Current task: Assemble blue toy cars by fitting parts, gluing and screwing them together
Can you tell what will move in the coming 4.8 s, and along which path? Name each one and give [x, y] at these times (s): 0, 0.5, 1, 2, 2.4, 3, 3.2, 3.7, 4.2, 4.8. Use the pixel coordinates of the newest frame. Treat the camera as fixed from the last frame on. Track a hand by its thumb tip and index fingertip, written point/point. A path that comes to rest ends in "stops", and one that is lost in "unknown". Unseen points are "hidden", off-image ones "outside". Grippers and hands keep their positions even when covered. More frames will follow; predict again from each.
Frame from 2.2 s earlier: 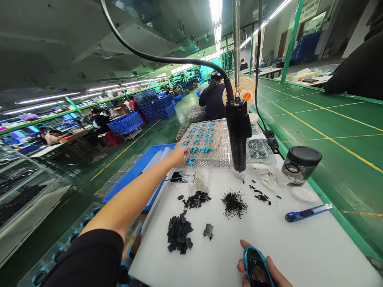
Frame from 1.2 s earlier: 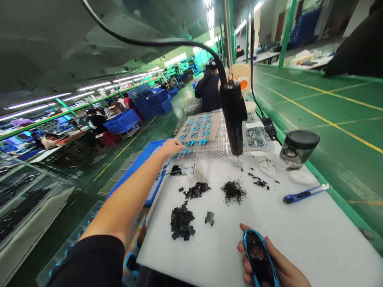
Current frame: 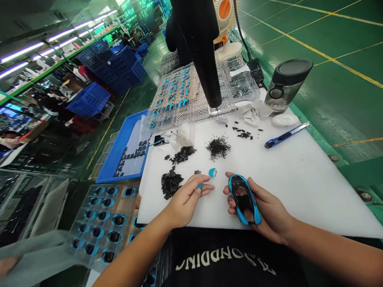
small blue hood panel: [200, 187] [207, 199] [216, 187] [237, 182] stops
tiny black plastic clip: hidden hidden hidden hidden hidden hidden hidden hidden [187, 155] [211, 192]
left hand: [201, 187]/[210, 179] [206, 201]/[215, 191] [215, 187]/[218, 187] [238, 179]/[231, 184] [236, 177]/[233, 174] [206, 163]/[206, 162] [175, 169]/[176, 170] [172, 165]/[173, 165] [185, 159]/[187, 161] [206, 197]/[213, 192]
right hand: [244, 177]/[228, 174] [246, 177]/[227, 175] [243, 177]/[225, 177] [242, 178]/[227, 188] [242, 179]/[226, 187] [243, 177]/[225, 178] stops

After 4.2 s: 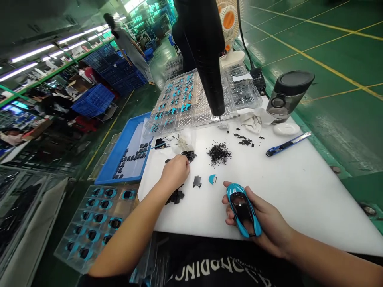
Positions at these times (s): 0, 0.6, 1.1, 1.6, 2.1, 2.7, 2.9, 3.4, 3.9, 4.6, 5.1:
blue toy car body: [243, 210] [243, 211] [242, 211] [240, 213] [239, 214] [242, 224] [234, 209] [233, 206] [229, 212] [224, 206] [226, 205]
small blue hood panel: [235, 189] [235, 189] [234, 190] [231, 191] [231, 191] [225, 203] [220, 198] [219, 195] hidden hidden hidden
tiny black plastic clip: [187, 159] [211, 200] [209, 198] [233, 198] [236, 197] hidden hidden hidden hidden hidden hidden
black electric screwdriver: [205, 48] [205, 48] [205, 48] [205, 48] [205, 48] [205, 48] [205, 48] [205, 48] [205, 48] [205, 48] [171, 90]
left hand: [186, 164]/[188, 166] [205, 204]/[212, 200] [204, 203]/[211, 202] [227, 208]/[235, 203] [227, 203]/[238, 199] [227, 223]/[233, 186] [224, 219]/[225, 182] [222, 213]/[219, 185] [217, 193]/[214, 197] [190, 79]/[188, 71] [181, 105]/[207, 101]
right hand: [243, 186]/[227, 184] [243, 185]/[225, 184] [243, 186]/[225, 183] [239, 187]/[223, 187] [240, 187]/[223, 193] [236, 192]/[220, 196] [230, 213]/[227, 195] [231, 217]/[222, 201] [225, 198]/[219, 199] [229, 185]/[218, 186] [230, 186]/[218, 185]

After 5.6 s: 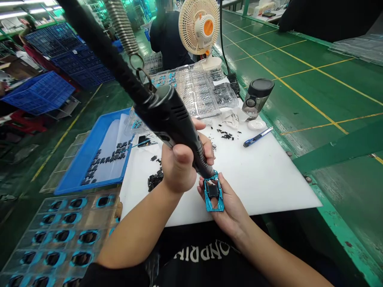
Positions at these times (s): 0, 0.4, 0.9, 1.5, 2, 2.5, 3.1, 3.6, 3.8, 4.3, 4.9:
blue toy car body: [213, 191] [214, 192] [213, 192] [213, 193] [213, 183] [204, 198] stops
black electric screwdriver: [178, 128] [181, 128] [191, 135] [193, 136] [158, 105] [187, 131] [181, 122] [188, 130] [183, 127] [171, 123] [179, 99]
left hand: [176, 148]/[203, 128] [183, 151]/[206, 130] [216, 163]/[215, 139] [228, 157]/[220, 143] [176, 124]/[186, 102] [198, 135]/[195, 123] [190, 124]/[190, 113] [196, 132]/[197, 122] [193, 132]/[194, 121] [173, 133]/[190, 115] [195, 113]/[192, 96]
right hand: [218, 172]/[209, 173] [218, 172]/[210, 174] [218, 171]/[210, 171] [219, 171]/[211, 172] [212, 184]/[213, 186] [196, 212]/[193, 205] [204, 156]/[203, 158] [208, 156]/[206, 160] [207, 161]/[202, 158] [203, 164]/[208, 164] [213, 190]/[213, 171]

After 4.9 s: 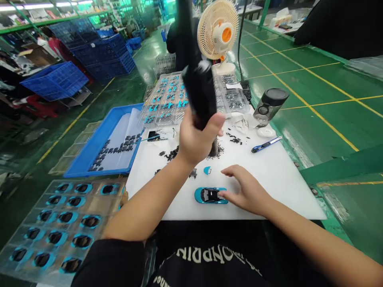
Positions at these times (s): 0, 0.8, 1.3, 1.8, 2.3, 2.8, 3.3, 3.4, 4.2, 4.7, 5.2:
blue toy car body: [211, 195] [216, 193] [221, 201] [214, 204] [214, 207] [215, 207] [216, 205] [216, 204] [216, 203] [227, 189] [227, 191]
small blue hood panel: [198, 195] hidden hidden [201, 205] [201, 211] [202, 210] [201, 210] [200, 208] [202, 208] hidden hidden
black electric screwdriver: [202, 100] [231, 56] stops
left hand: [221, 114]/[215, 98] [209, 191]/[210, 180] [211, 199]/[214, 190] [219, 219]/[211, 195] [220, 225]/[209, 201] [222, 221]/[209, 203] [221, 221]/[211, 199] [219, 218]/[211, 198] [208, 203]/[209, 198] [213, 197]/[211, 175] [220, 187]/[221, 182]
right hand: [220, 190]/[221, 172] [223, 191]/[214, 199] [222, 211]/[215, 200] [217, 214]/[212, 192] [219, 217]/[213, 196] [219, 218]/[214, 195] [219, 217]/[214, 194] [219, 216]/[215, 193] [221, 213]/[216, 190] [233, 194]/[221, 198] [229, 193]/[220, 204]

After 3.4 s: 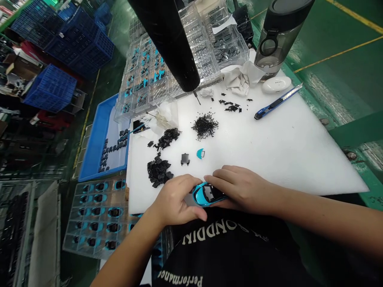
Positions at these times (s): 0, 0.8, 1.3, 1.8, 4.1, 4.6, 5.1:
blue toy car body: [211, 194] [214, 192] [222, 178] [221, 180] [116, 196] [120, 198] [120, 198]
blue toy car body: [114, 213] [114, 213] [114, 213] [114, 213] [114, 213] [112, 212] [125, 229]
left hand: [209, 214]/[204, 187] [200, 195]/[203, 187] [201, 190]/[190, 166] [208, 178]/[204, 174] [107, 202]/[107, 203] [111, 207]/[108, 208] [120, 229]/[121, 222]
right hand: [212, 209]/[208, 181] [214, 206]/[207, 179] [220, 188]/[213, 189] [217, 186]/[213, 196] unknown

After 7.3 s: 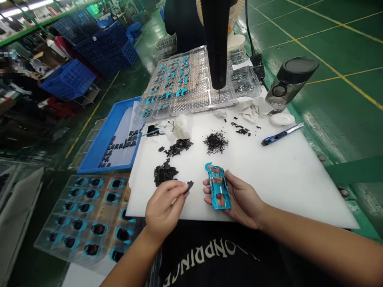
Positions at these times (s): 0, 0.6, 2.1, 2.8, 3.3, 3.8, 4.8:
blue toy car body: [219, 188] [226, 194] [222, 190] [221, 191] [221, 191] [221, 190] [223, 188]
flat black plastic panel: [189, 186] [187, 194] [221, 189] stops
left hand: [182, 192]/[188, 185] [183, 199]/[184, 195] [220, 205]/[224, 217] [219, 205]/[223, 208] [217, 204]/[221, 208] [218, 201]/[223, 202] [229, 218]/[227, 200]
right hand: [225, 169]/[211, 175] [226, 172]/[212, 179] [228, 175]/[214, 170] [227, 175]/[213, 170] [227, 176]/[213, 170] [227, 177]/[213, 170] [231, 174]/[217, 167]

